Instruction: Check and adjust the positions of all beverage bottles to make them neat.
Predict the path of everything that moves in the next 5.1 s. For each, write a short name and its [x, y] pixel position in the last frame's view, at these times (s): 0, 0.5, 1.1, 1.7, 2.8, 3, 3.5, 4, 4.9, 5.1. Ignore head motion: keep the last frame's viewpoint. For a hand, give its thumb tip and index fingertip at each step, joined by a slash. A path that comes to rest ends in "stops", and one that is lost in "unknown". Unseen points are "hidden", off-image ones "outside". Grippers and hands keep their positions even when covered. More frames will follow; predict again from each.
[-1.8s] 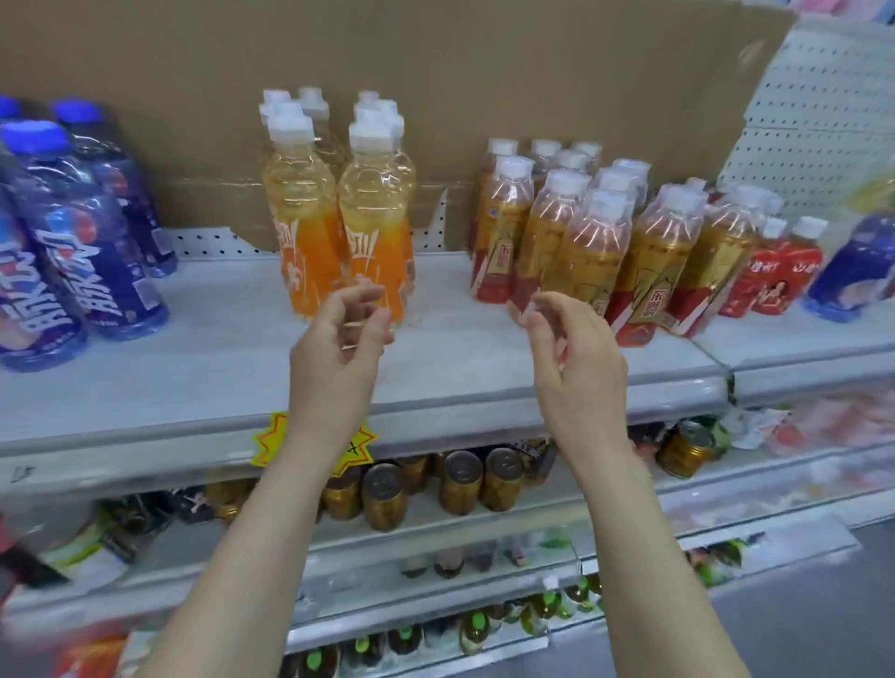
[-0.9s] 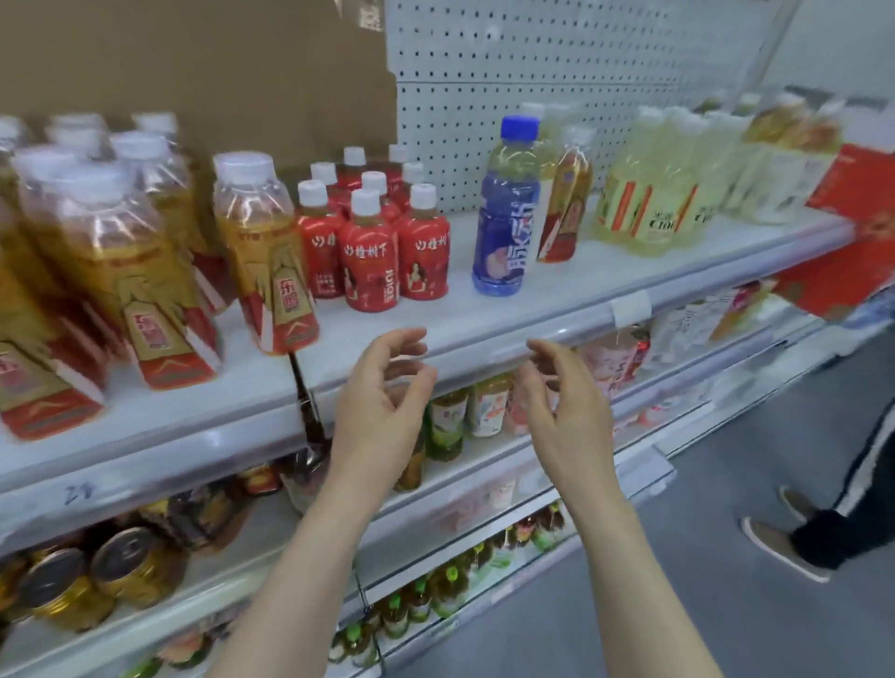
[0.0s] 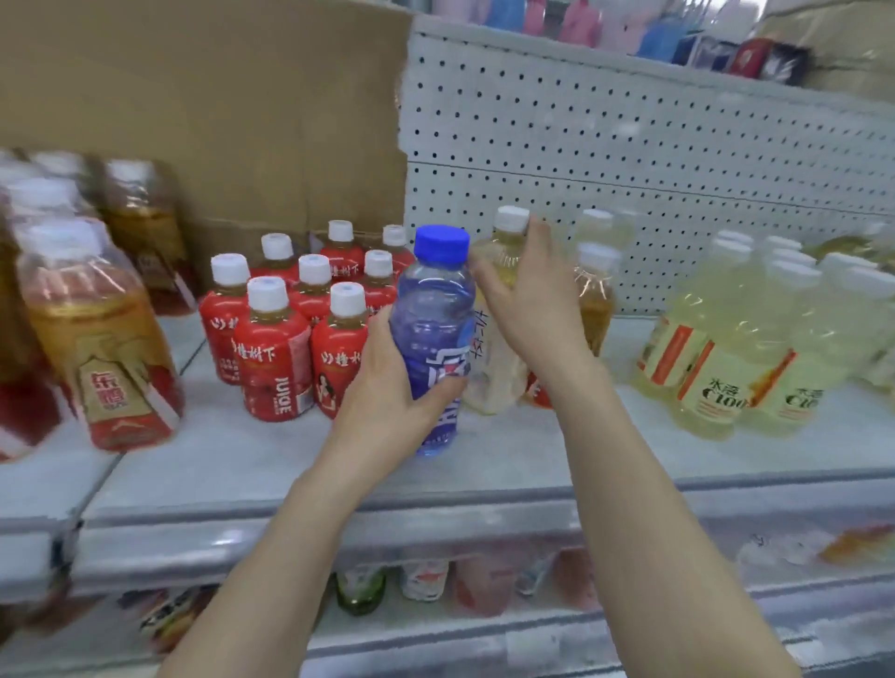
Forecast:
blue drink bottle with blue cap: [432, 335] [425, 338] [421, 343] [421, 343] [421, 343] [421, 343] [421, 343] [421, 343] [418, 346] [278, 374]
large yellow tea bottle with white label: [496, 315] [525, 346] [692, 370] [883, 419] outside outside outside outside hidden hidden
gold and red energy drink bottle: [587, 308] [587, 308] [587, 308] [592, 328] [725, 359] [694, 366] [571, 416] [583, 425] outside outside
pale lemon C100 drink bottle: [593, 231] [593, 231] [593, 231] [593, 231] [593, 231] [593, 231] [593, 231] [618, 320] [619, 335] [619, 335]
left hand: [463, 379]/[421, 308] [468, 378]/[411, 303] [491, 398]/[448, 334] [636, 351]/[581, 318] [758, 373]/[711, 348] [728, 381]/[676, 356] [616, 440]/[553, 388] [633, 456]/[556, 392] outside/[157, 618] outside
right hand: [473, 251]/[518, 228] [488, 339]/[559, 274] [652, 360]/[751, 310] [858, 395]/outside [884, 328]/outside outside [590, 282]/[621, 247] [605, 293]/[641, 281] [387, 377]/[420, 328] [235, 413]/[281, 350]

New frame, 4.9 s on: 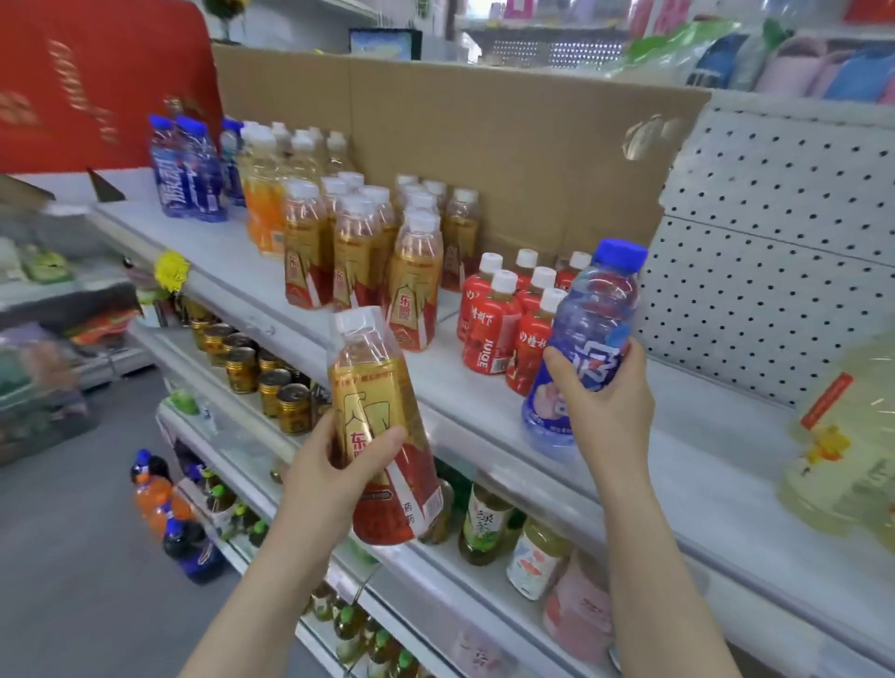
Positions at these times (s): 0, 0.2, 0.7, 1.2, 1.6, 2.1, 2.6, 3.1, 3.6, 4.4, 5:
blue drink bottle with blue cap: [585, 343] [487, 311] [177, 285] [151, 157] [178, 182] [178, 173] [166, 165] stops
gold and red energy drink bottle: [382, 426] [284, 383] [5, 321] [25, 233] [54, 205] [75, 209] [140, 246] [240, 249] [321, 257] [323, 250] [323, 250]
gold and red energy drink bottle: [414, 280] [414, 280] [414, 280] [414, 280] [414, 280] [414, 280] [414, 280] [414, 280] [414, 280] [394, 268] [402, 268]
left hand: [398, 439]/[383, 399] [299, 388]/[295, 366] [13, 315]/[32, 308] [39, 230]/[37, 225] [59, 197]/[63, 198] [69, 198]/[86, 204] [140, 262]/[139, 239] [239, 233]/[260, 200] [305, 242]/[295, 188] [317, 245]/[296, 174] [316, 248]/[292, 174]
right hand: [550, 351]/[593, 331] [454, 319]/[490, 300] [141, 284]/[179, 276] [111, 158]/[161, 164] [156, 186]/[191, 179] [161, 189]/[200, 175] [113, 198]/[143, 201] [240, 208]/[267, 174] [318, 220]/[342, 197] [385, 217]/[406, 193] [389, 226]/[416, 205]

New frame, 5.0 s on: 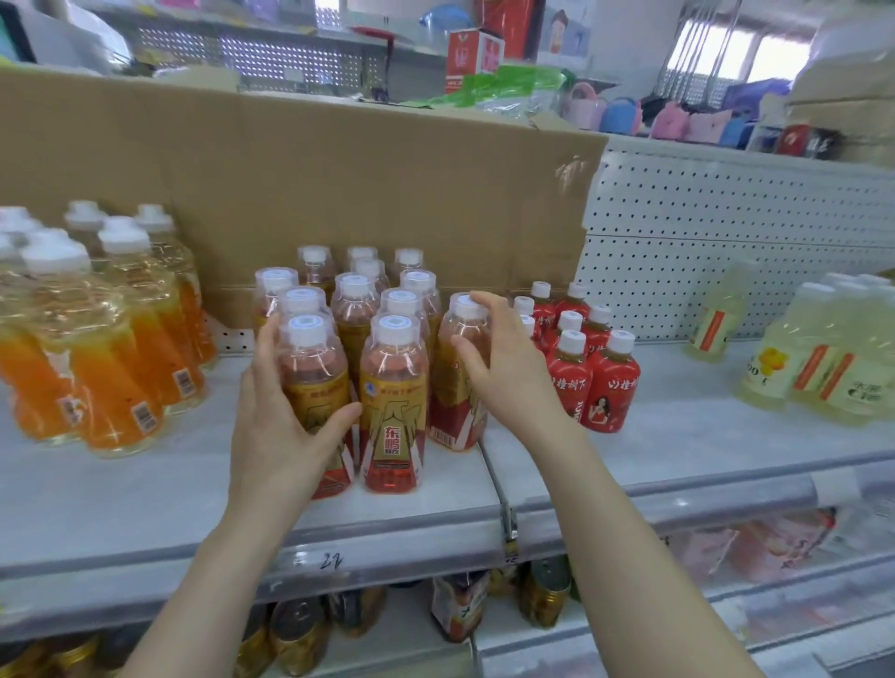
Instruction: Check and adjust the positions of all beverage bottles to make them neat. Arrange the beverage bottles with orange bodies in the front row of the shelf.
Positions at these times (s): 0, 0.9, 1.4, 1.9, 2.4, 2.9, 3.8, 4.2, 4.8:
left hand: [362, 406]/[274, 313] outside outside outside outside outside outside outside outside
right hand: [457, 335]/[471, 297] outside outside outside outside outside outside outside outside

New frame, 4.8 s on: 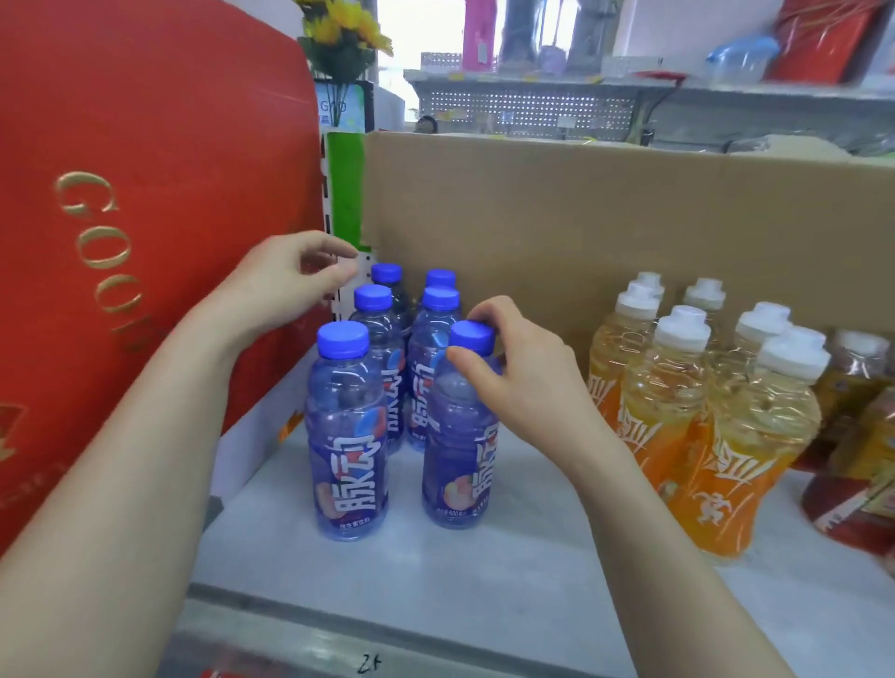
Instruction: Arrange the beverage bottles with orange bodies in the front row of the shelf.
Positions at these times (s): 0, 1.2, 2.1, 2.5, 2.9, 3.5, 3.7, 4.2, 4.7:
orange drink bottle with white cap: [657, 405] [657, 405] [657, 405] [657, 405] [657, 405] [676, 453] stops
orange drink bottle with white cap: [748, 445] [748, 445] [748, 445] [748, 445] [748, 445] [775, 477] stops
orange drink bottle with white cap: [618, 356] [618, 356] [618, 356] [618, 356] [618, 356] [618, 356] [618, 356] [656, 332] [660, 331]
orange drink bottle with white cap: [745, 350] [745, 350] [745, 350] [745, 350] [745, 350] [745, 350] [745, 350] [723, 360] [719, 369]
blue drink bottle with blue cap: [461, 426] [417, 410] [418, 410] [409, 402] stops
blue drink bottle with blue cap: [347, 431] [348, 401] stops
left hand: [362, 272]/[365, 262] [346, 331]/[369, 294] [358, 351]/[356, 292] [344, 349]/[351, 304] [653, 399]/[644, 336] [770, 409]/[723, 356] [716, 305]/[685, 301] [674, 320]/[673, 291] [672, 326]/[685, 293]
right hand: [451, 347]/[470, 327] [402, 331]/[427, 306] [418, 329]/[416, 306] [448, 361]/[463, 301] [756, 380]/[812, 325] [820, 408]/[830, 347] [894, 298]/[859, 296] [722, 325]/[717, 307] [726, 325]/[707, 292]

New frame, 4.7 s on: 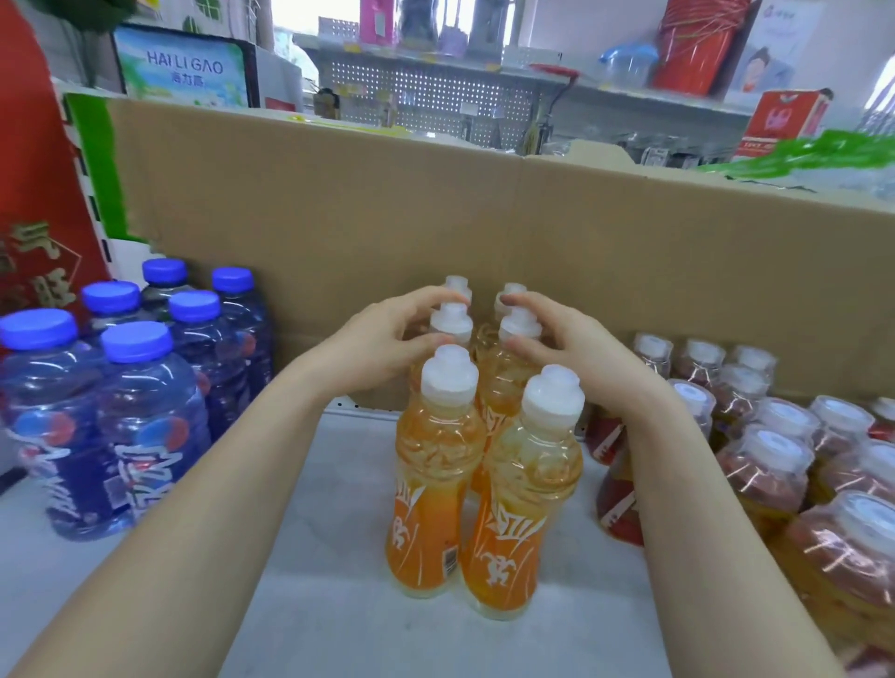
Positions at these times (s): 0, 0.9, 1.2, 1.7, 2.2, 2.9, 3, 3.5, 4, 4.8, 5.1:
orange drink bottle with white cap: [523, 493] [502, 475] [507, 471] [514, 466] [514, 466] [514, 466] [514, 466] [503, 463] stops
orange drink bottle with white cap: [506, 380] [514, 345] [514, 345] [514, 345] [514, 345] [495, 354] [496, 354] [506, 372] stops
gold and red energy drink bottle: hidden hidden hidden hidden hidden hidden hidden hidden hidden [876, 661] [793, 626]
gold and red energy drink bottle: hidden hidden hidden hidden hidden hidden hidden hidden hidden [876, 566] [809, 570]
left hand: [451, 338]/[468, 302] [464, 418]/[453, 356] [474, 411]/[463, 350] [434, 271]/[440, 251] [447, 301]/[446, 275] [451, 338]/[453, 300] [447, 330]/[448, 288] [462, 405]/[451, 333] [499, 424]/[499, 353] [876, 598]/[837, 494] [793, 575]/[754, 466]
right hand: [507, 336]/[498, 300] [513, 392]/[509, 352] [514, 382]/[509, 339] [531, 288]/[529, 271] [487, 306]/[488, 293] [493, 321]/[501, 313] [514, 310]/[510, 313] [514, 388]/[530, 347] [758, 464]/[778, 398] outside [773, 429]/[759, 382]

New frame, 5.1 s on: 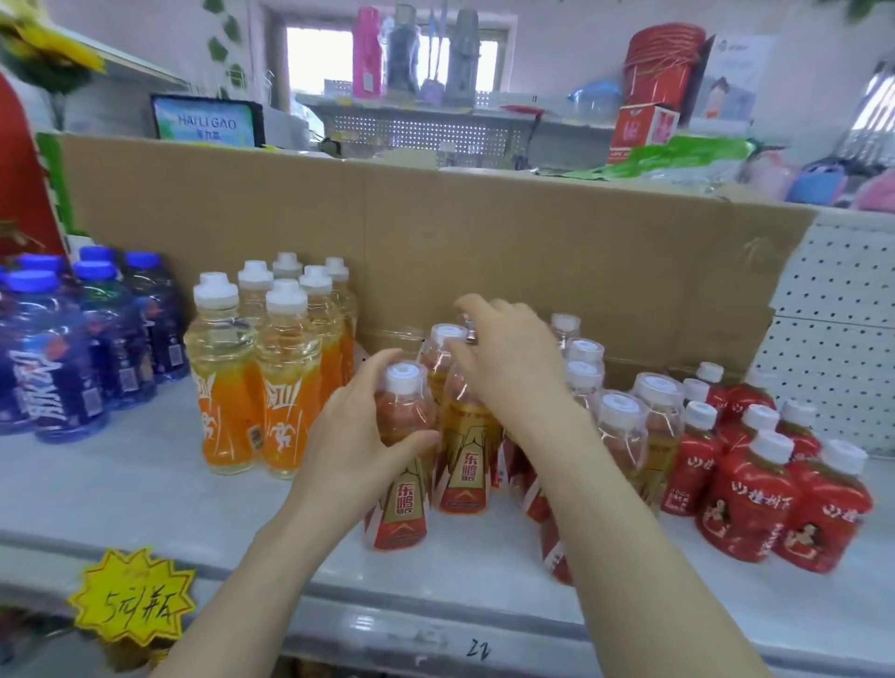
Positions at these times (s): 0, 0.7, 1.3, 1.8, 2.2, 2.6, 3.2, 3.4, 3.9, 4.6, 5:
gold and red energy drink bottle: [604, 461] [604, 461] [604, 461] [589, 490] [597, 492] [675, 481] [699, 448] [699, 448] [699, 448] [699, 448] [679, 474]
gold and red energy drink bottle: [401, 457] [389, 455] [383, 457] [443, 459] [461, 448] [453, 397] stops
gold and red energy drink bottle: [578, 389] [578, 389] [578, 389] [578, 389] [578, 389] [576, 467] [549, 493] [534, 496] [532, 465] [523, 442] [527, 443]
gold and red energy drink bottle: [466, 440] [461, 435] [447, 429] [460, 354] [460, 354] [460, 354] [460, 354] [460, 354] [460, 354] [460, 354] hidden
gold and red energy drink bottle: [585, 355] [585, 355] [585, 355] [585, 355] [585, 355] [585, 355] [585, 355] [585, 355] [576, 419] [573, 406] [595, 401]
left hand: [439, 438]/[405, 352] [426, 448]/[403, 351] [413, 449]/[395, 351] [470, 463]/[460, 360] [483, 439]/[461, 348] [618, 411]/[600, 350] [576, 505]/[572, 395] [560, 499]/[557, 389] [562, 473]/[548, 379] [529, 490]/[537, 378] [545, 464]/[535, 370]
right hand: [455, 338]/[461, 308] [446, 333]/[461, 331] [432, 394]/[445, 336] [596, 428]/[635, 384] [582, 466]/[617, 395] [652, 454]/[682, 386] [510, 369]/[512, 334] [515, 377]/[512, 337] [576, 358]/[566, 338] [597, 383]/[569, 346] [662, 421]/[686, 373]

